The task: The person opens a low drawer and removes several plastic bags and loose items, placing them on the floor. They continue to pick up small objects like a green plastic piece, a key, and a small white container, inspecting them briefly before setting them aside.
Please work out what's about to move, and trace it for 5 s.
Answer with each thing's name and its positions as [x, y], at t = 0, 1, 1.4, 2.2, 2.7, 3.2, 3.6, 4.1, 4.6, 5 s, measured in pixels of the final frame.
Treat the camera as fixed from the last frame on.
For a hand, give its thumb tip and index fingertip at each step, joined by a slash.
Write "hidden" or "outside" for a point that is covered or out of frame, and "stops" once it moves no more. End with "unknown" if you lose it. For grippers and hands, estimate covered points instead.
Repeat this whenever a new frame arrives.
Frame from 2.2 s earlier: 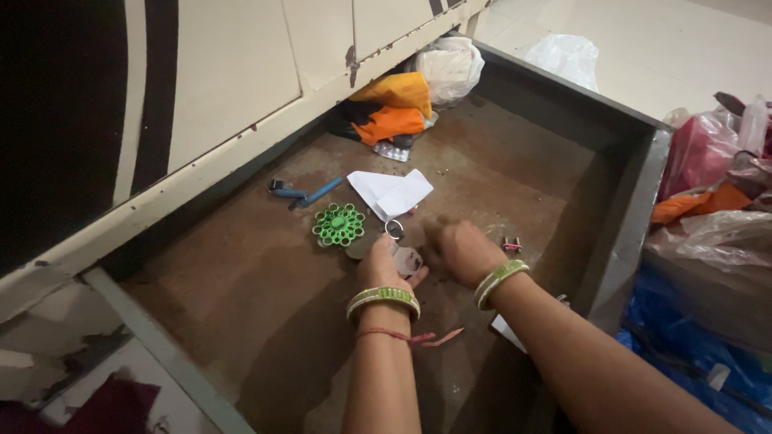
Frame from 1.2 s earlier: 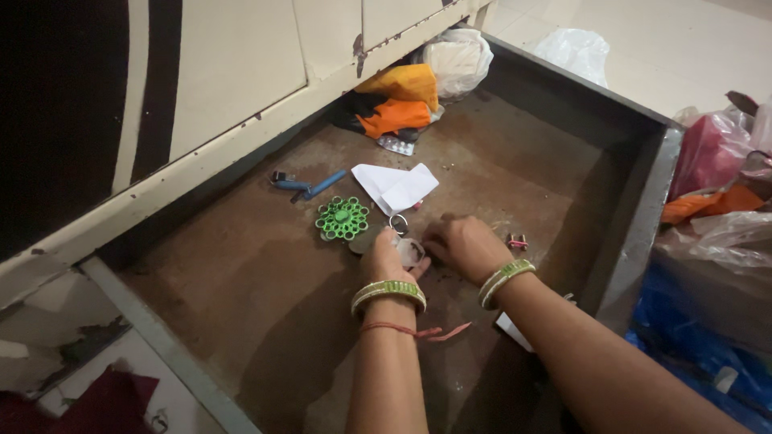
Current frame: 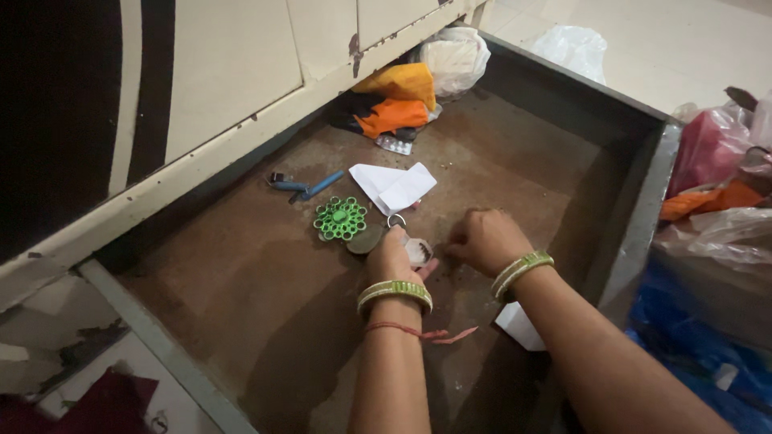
small clear hexagonal container: [416, 252] [423, 254] [423, 256] [423, 259] [415, 268] [403, 281] [414, 270] [413, 271] stops
left hand: [397, 226]/[403, 230] [403, 225]/[411, 232] [404, 226]/[411, 233] [407, 230]/[412, 235] [397, 237]/[401, 244] [381, 253]/[386, 255] [396, 242]/[398, 243] [392, 242]/[396, 244] stops
right hand: [450, 249]/[455, 243] [466, 275]/[471, 267] [461, 266]/[471, 257] [444, 249]/[456, 237] [457, 259]/[454, 255] [449, 259]/[458, 254] [433, 263]/[435, 251] [452, 277]/[448, 270] [438, 270]/[439, 258] [434, 262]/[431, 251]

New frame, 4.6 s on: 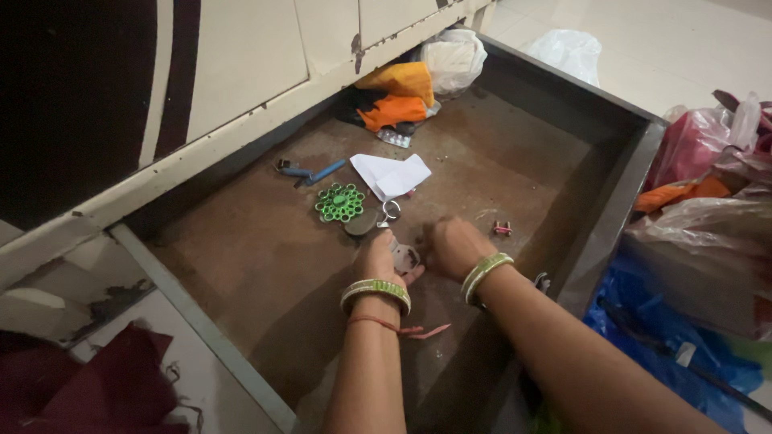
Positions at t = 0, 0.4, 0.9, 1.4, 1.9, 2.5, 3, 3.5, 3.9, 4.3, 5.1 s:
small clear hexagonal container: [404, 257] [400, 256] [394, 257] [391, 255] [390, 256] [389, 256] [389, 255] [388, 256] [372, 266] [377, 258] [398, 246]
left hand: [387, 230]/[390, 235] [384, 229]/[391, 235] [376, 229]/[384, 235] [376, 228]/[383, 233] [368, 230]/[380, 236] [368, 230]/[381, 236] [368, 229]/[381, 236] [368, 229]/[378, 237] [351, 242]/[362, 247] [357, 236]/[366, 242] [380, 223]/[388, 226]
right hand: [425, 253]/[427, 242] [420, 244]/[418, 235] [425, 266]/[425, 255] [408, 246]/[410, 236] [417, 255]/[411, 255] [413, 262]/[411, 247] [414, 255]/[415, 249] [405, 246]/[405, 241] [414, 281]/[412, 274] [399, 253]/[406, 245] [422, 238]/[417, 233]

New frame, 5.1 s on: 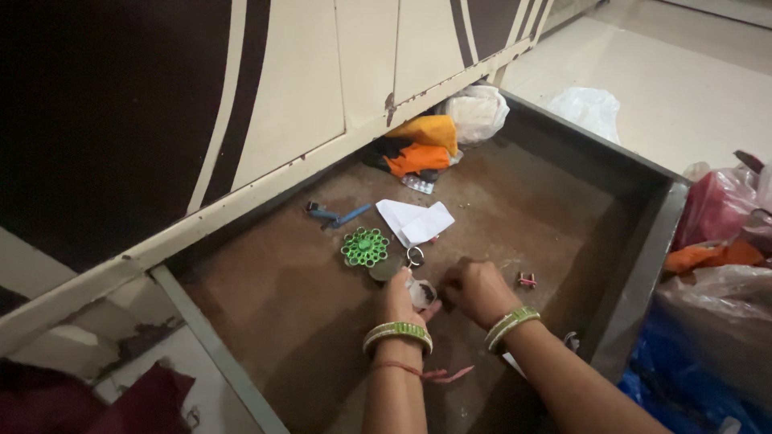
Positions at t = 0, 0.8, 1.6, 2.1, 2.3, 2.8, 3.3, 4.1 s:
small clear hexagonal container: [421, 293] [419, 283] [416, 252] [418, 233] [418, 231] [421, 230] [437, 218] [427, 213]
folded white paper: [415, 221] [417, 210] [420, 197] [432, 196] [366, 245] stops
left hand: [404, 269]/[411, 272] [400, 262]/[407, 264] [399, 229]/[407, 232] [401, 208]/[410, 211] [399, 210]/[407, 213] [404, 212]/[413, 213] [420, 199]/[430, 201] [410, 196]/[418, 194]
right hand: [448, 290]/[443, 284] [427, 259]/[420, 242] [432, 242]/[431, 205] [458, 223]/[460, 207] [440, 238]/[433, 226] [467, 233]/[464, 218] [476, 203]/[478, 202] [439, 199]/[436, 190]

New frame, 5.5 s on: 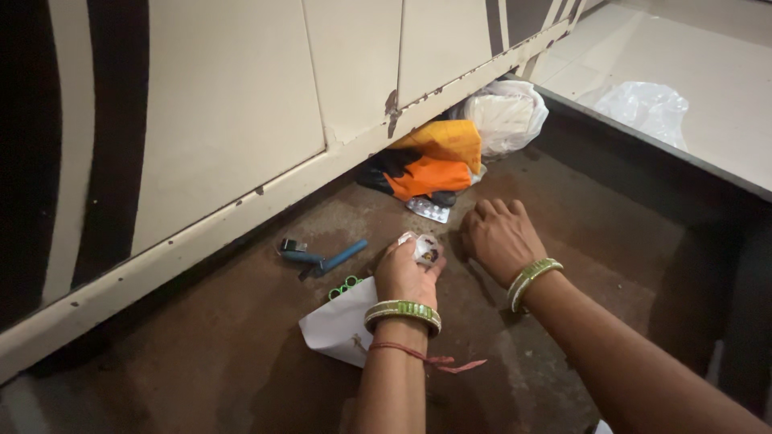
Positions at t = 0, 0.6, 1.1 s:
right hand: [470, 232]/[475, 228] [447, 234]/[452, 227] [447, 235]/[448, 228]

